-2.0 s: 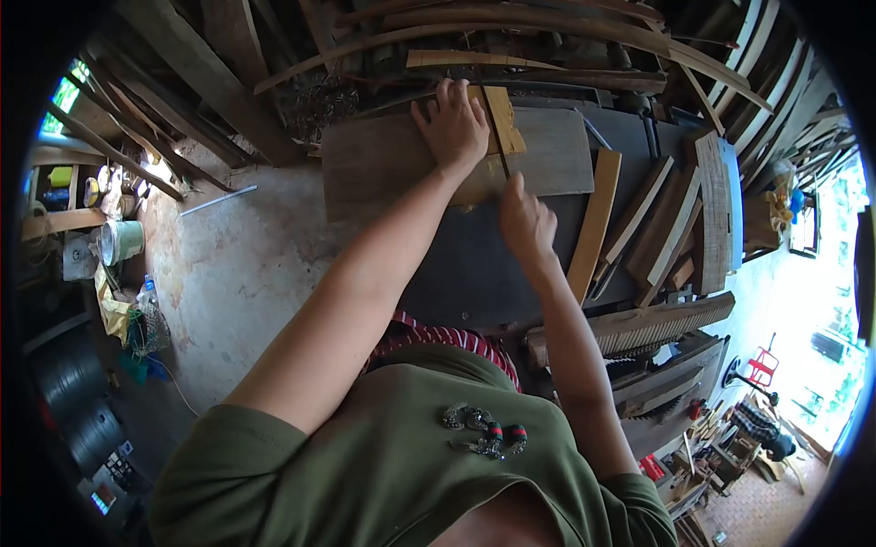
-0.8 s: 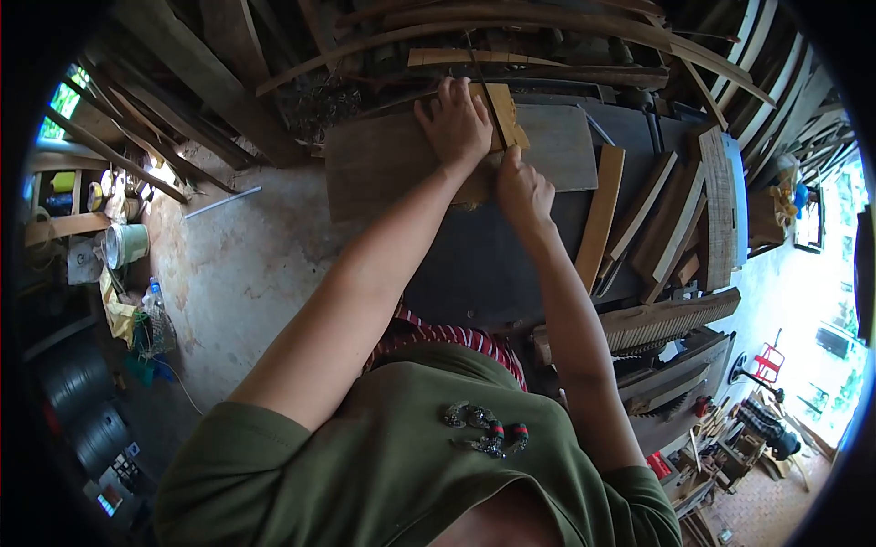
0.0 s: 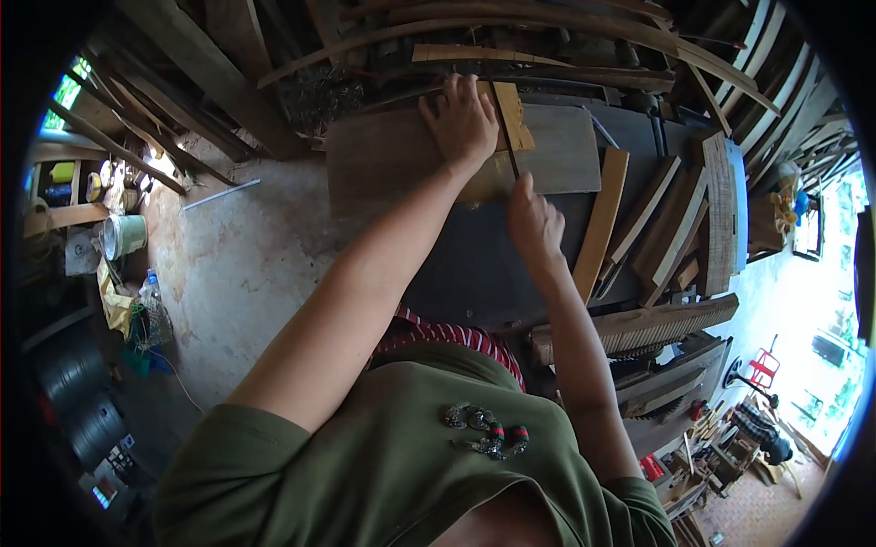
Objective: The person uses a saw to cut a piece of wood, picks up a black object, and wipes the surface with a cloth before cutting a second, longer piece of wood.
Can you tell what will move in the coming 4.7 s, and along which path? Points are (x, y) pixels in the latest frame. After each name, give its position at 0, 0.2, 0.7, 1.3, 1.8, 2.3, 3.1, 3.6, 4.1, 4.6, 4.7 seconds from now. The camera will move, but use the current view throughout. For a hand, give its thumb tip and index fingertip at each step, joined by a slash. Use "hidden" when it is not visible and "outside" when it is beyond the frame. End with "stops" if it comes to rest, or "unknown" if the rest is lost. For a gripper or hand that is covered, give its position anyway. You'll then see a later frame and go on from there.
narrow hand saw: (512, 153) (504, 127) (507, 138) (517, 171) (515, 167) (515, 164) (514, 164) (517, 172) (518, 173) (516, 162) (505, 125)
right hand: (523, 200)/(526, 197) (516, 170)/(521, 167) (518, 181)/(522, 175) (525, 213)/(529, 209) (524, 212)/(528, 207) (520, 207)/(525, 198) (522, 205)/(527, 201) (523, 212)/(528, 208) (526, 218)/(530, 213) (526, 205)/(529, 203) (516, 170)/(521, 168)

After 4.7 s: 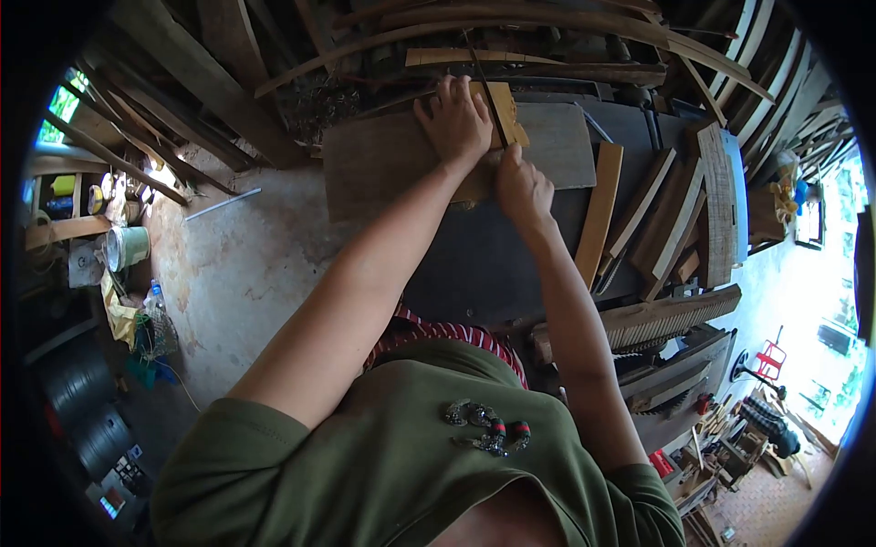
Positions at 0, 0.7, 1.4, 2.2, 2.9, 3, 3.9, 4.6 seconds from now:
narrow hand saw: (497, 124) (509, 160) (502, 132) (513, 174) (500, 125) (508, 153) stops
right hand: (510, 168)/(515, 167) (517, 200)/(521, 196) (512, 176)/(518, 169) (518, 217)/(524, 213) (511, 171)/(517, 170) (516, 192)/(521, 189) stops

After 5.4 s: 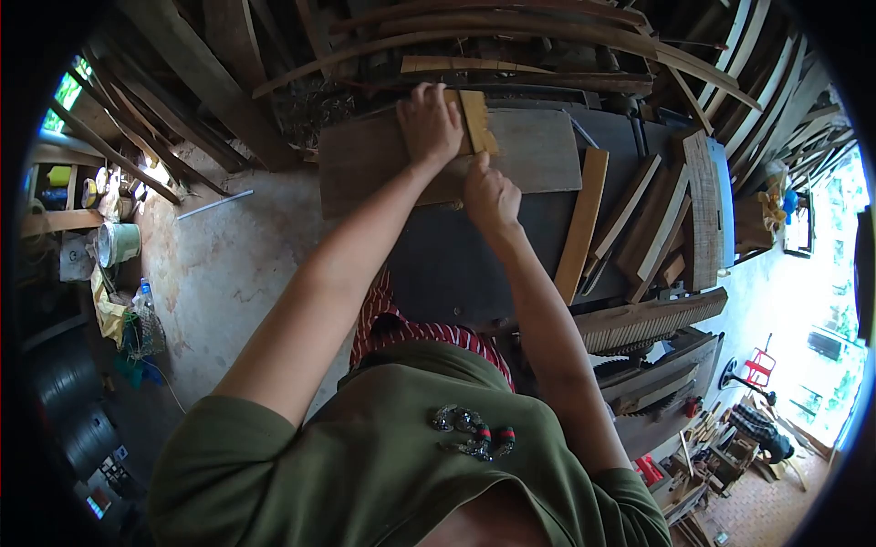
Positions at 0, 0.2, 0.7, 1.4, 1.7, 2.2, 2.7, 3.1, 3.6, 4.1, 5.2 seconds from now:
narrow hand saw: (468, 134) (442, 118) (447, 124) (448, 128) (444, 122) (445, 119) (446, 121) (444, 119) (446, 124) (450, 131) (459, 149)
short yellow wood block: (467, 123) (439, 112) stops
left hand: (451, 102)/(441, 84) (424, 99)/(406, 80) stops
right hand: (479, 168)/(484, 163) (458, 154)/(461, 153) (465, 163)/(469, 157) (464, 169)/(469, 162) (459, 157)/(464, 147) (461, 156)/(465, 151) (461, 157)/(466, 150) (457, 154)/(464, 147) (459, 161)/(466, 153) (465, 170)/(470, 162) (473, 190)/(478, 183)

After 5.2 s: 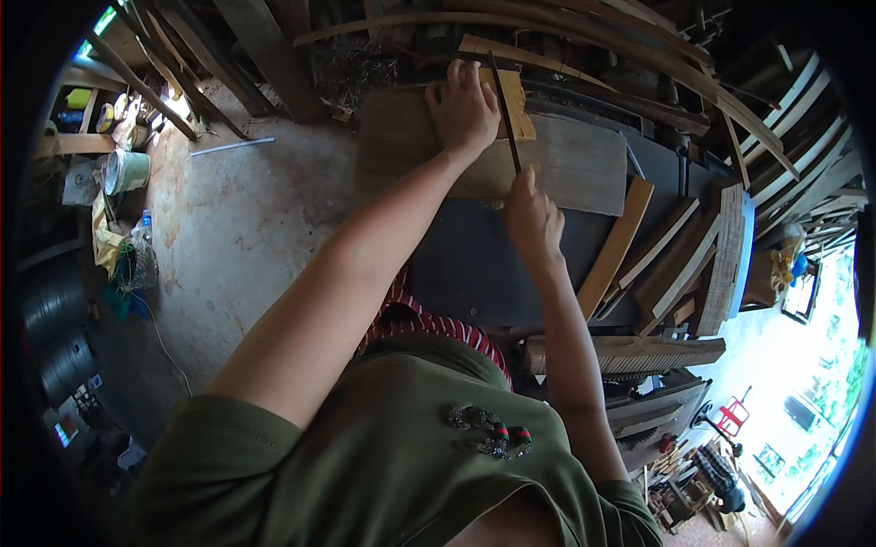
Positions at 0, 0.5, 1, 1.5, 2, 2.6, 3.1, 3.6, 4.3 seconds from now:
narrow hand saw: (513, 148) (512, 141) (509, 127) (508, 124) (506, 121) (514, 155) (515, 163) (514, 156) (507, 119)
right hand: (519, 194)/(524, 188) (521, 190)/(528, 176) (517, 170)/(525, 157) (517, 168)/(523, 162) (516, 168)/(522, 165) (518, 196)/(524, 190) (518, 199)/(522, 195) (519, 201)/(525, 194) (516, 161)/(525, 152)

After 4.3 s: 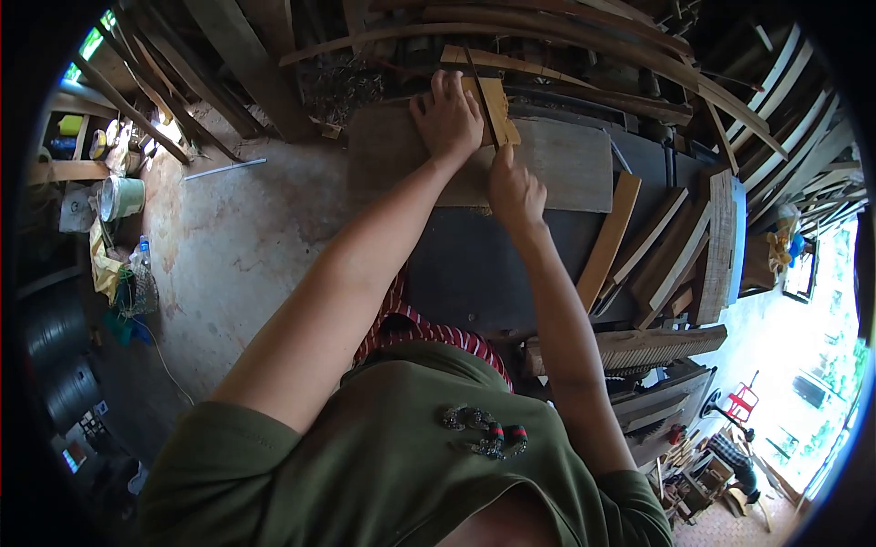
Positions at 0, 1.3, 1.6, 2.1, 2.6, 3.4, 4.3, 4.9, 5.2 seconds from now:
narrow hand saw: (491, 126) (577, 148) (580, 180) (569, 201) (569, 201) (569, 201) (569, 201) (569, 201) (574, 212)
short yellow wood block: (489, 111) (468, 148) (462, 187) (430, 216) (435, 183) (653, 220) (667, 197) stops
long tapered wood strip: (511, 63) (511, 63) (511, 63) (511, 63) (511, 63) (511, 63) (538, 72) (446, 34) (419, 124)
left hand: (468, 95)/(456, 74) (452, 140)/(429, 123) (443, 191)/(430, 163) (417, 247)/(414, 206) (301, 146)/(306, 135) (297, 125)/(304, 119) (480, 64)/(492, 48) (359, 74)/(364, 47) (347, 154)/(351, 124)
right hand: (502, 166)/(510, 157) (578, 208)/(586, 212) (578, 241)/(592, 236) (459, 243)/(472, 220) (435, 207)/(435, 217) (647, 226)/(643, 228) (493, 140)/(506, 124) (526, 173)/(545, 156) (542, 258)/(565, 248)

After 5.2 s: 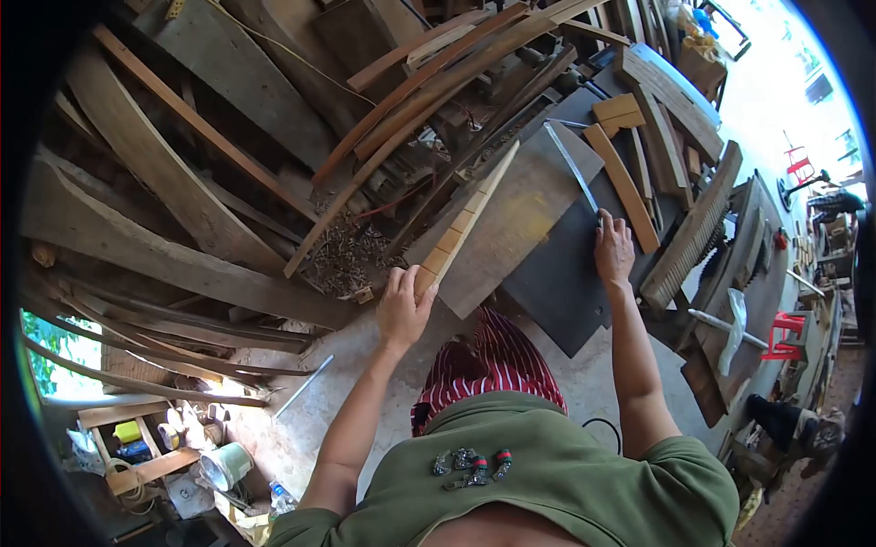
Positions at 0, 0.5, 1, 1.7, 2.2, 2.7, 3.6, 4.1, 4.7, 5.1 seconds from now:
narrow hand saw: (584, 187) (590, 193) (582, 200) (506, 218) (510, 229) (506, 230) (495, 230) (494, 227) (513, 239) (517, 241)
long tapered wood strip: (460, 227) (500, 222) (520, 196) (510, 197) (512, 201) (512, 202) (517, 194) stops
left hand: (434, 286)/(415, 266) (477, 266)/(459, 244) (493, 238)/(478, 218) (492, 230)/(471, 211) (492, 247)/(468, 228) (487, 246)/(464, 229) (482, 212)/(476, 219) (474, 212)/(463, 218) stops
right hand: (599, 233)/(604, 213) (599, 228)/(605, 231) (609, 226)/(605, 229) (547, 239)/(549, 234) (546, 247)/(550, 242) (550, 253)/(547, 247) (536, 244)/(535, 241) (536, 244)/(535, 240) (556, 258)/(552, 249) (562, 260)/(557, 254)

